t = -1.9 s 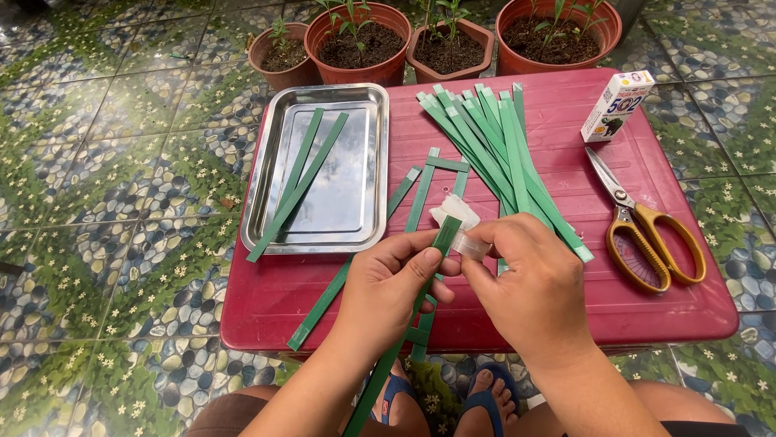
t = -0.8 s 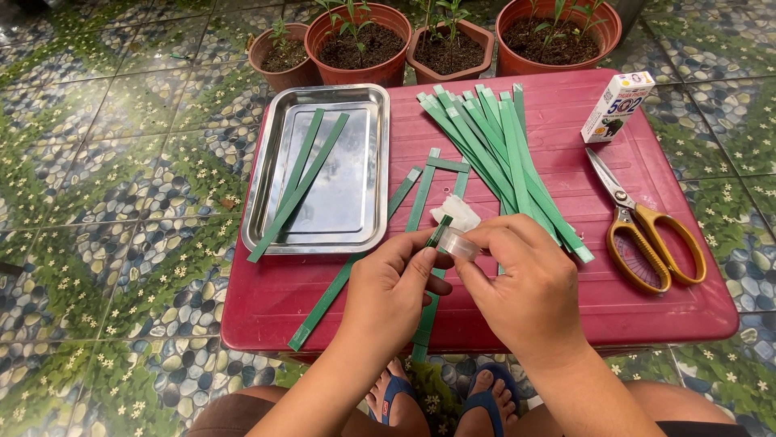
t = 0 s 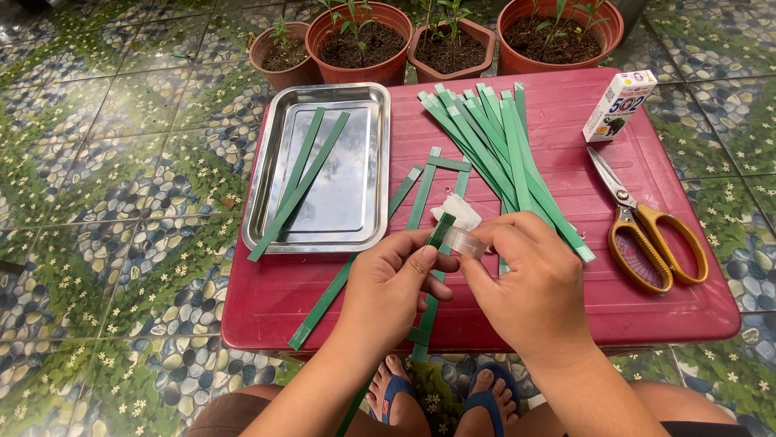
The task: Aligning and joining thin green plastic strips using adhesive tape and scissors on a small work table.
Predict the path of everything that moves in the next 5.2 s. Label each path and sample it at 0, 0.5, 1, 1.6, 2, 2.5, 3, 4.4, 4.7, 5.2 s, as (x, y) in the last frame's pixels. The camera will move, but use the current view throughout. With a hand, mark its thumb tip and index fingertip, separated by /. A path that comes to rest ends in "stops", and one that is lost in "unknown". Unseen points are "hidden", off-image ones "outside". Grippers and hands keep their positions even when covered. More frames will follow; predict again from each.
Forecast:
left hand: (430, 252)/(445, 238) (431, 253)/(445, 235) (431, 252)/(441, 232) (432, 251)/(444, 234) (432, 250)/(444, 234) (431, 252)/(442, 234) (431, 250)/(443, 232) (432, 253)/(428, 225) (427, 246)/(429, 234) (427, 245)/(432, 249)
right hand: (471, 244)/(473, 240) (470, 243)/(474, 241) (473, 242)/(474, 243) (473, 241)/(474, 242) (473, 241)/(474, 241) (472, 239)/(473, 242) (473, 239)/(474, 242) (470, 246)/(476, 252) stops

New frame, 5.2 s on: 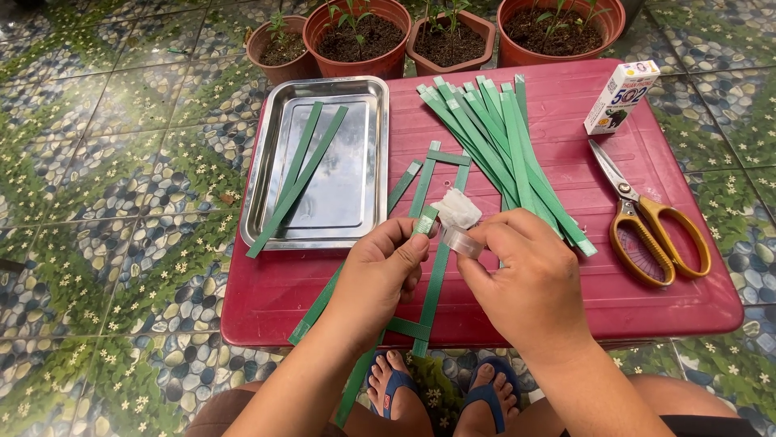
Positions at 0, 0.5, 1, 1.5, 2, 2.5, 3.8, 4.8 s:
green plastic strip: (423, 226) (441, 231) (442, 233) (437, 246) (440, 231) (438, 230) (436, 228) (428, 250)
left hand: (426, 238)/(430, 242) (433, 246)/(448, 235) (434, 246)/(444, 241) (443, 257)/(443, 230) (430, 247)/(441, 237) (427, 244)/(440, 241) (421, 243)/(433, 245) (443, 256)/(433, 235)

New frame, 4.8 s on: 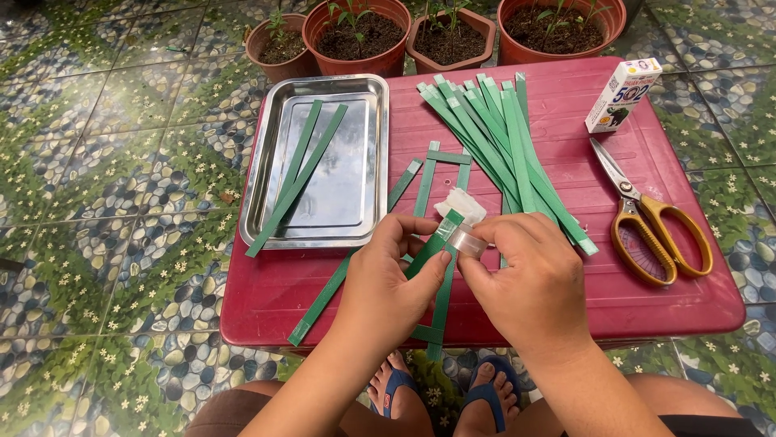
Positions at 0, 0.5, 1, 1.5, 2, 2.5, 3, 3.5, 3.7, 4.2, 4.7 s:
green plastic strip: (430, 249) (437, 225) (434, 235) (411, 249) (391, 257) (402, 267) (407, 274) (410, 282) (411, 281) (408, 277) (285, 298)
clear tape roll: (468, 243) (462, 238) (462, 247) (439, 251) (419, 264) (422, 276) (421, 287) (425, 299) (426, 300) (428, 290) (430, 287)
yellow-handled scissors: (644, 216) (644, 216) (644, 216) (644, 216) (643, 207) (700, 219) (557, 293) (529, 291) (527, 294) (669, 195) (634, 170)
left hand: (445, 255)/(435, 234) (425, 242)/(435, 245) (441, 242)/(439, 245) (453, 262)/(431, 244) (436, 277)/(419, 252) (439, 291)/(427, 260) (437, 303)/(421, 275) (436, 314)/(426, 274) (438, 316)/(421, 280) (438, 306)/(400, 298) (441, 302)/(422, 264)
right hand: (476, 237)/(474, 244) (474, 236)/(472, 244) (465, 244)/(469, 249) (449, 279)/(445, 244) (630, 210)/(669, 216) (696, 239)/(712, 263) (558, 324)/(574, 292) (559, 305)/(547, 284) (569, 304)/(551, 295) (656, 206)/(690, 236) (608, 213)/(601, 209)

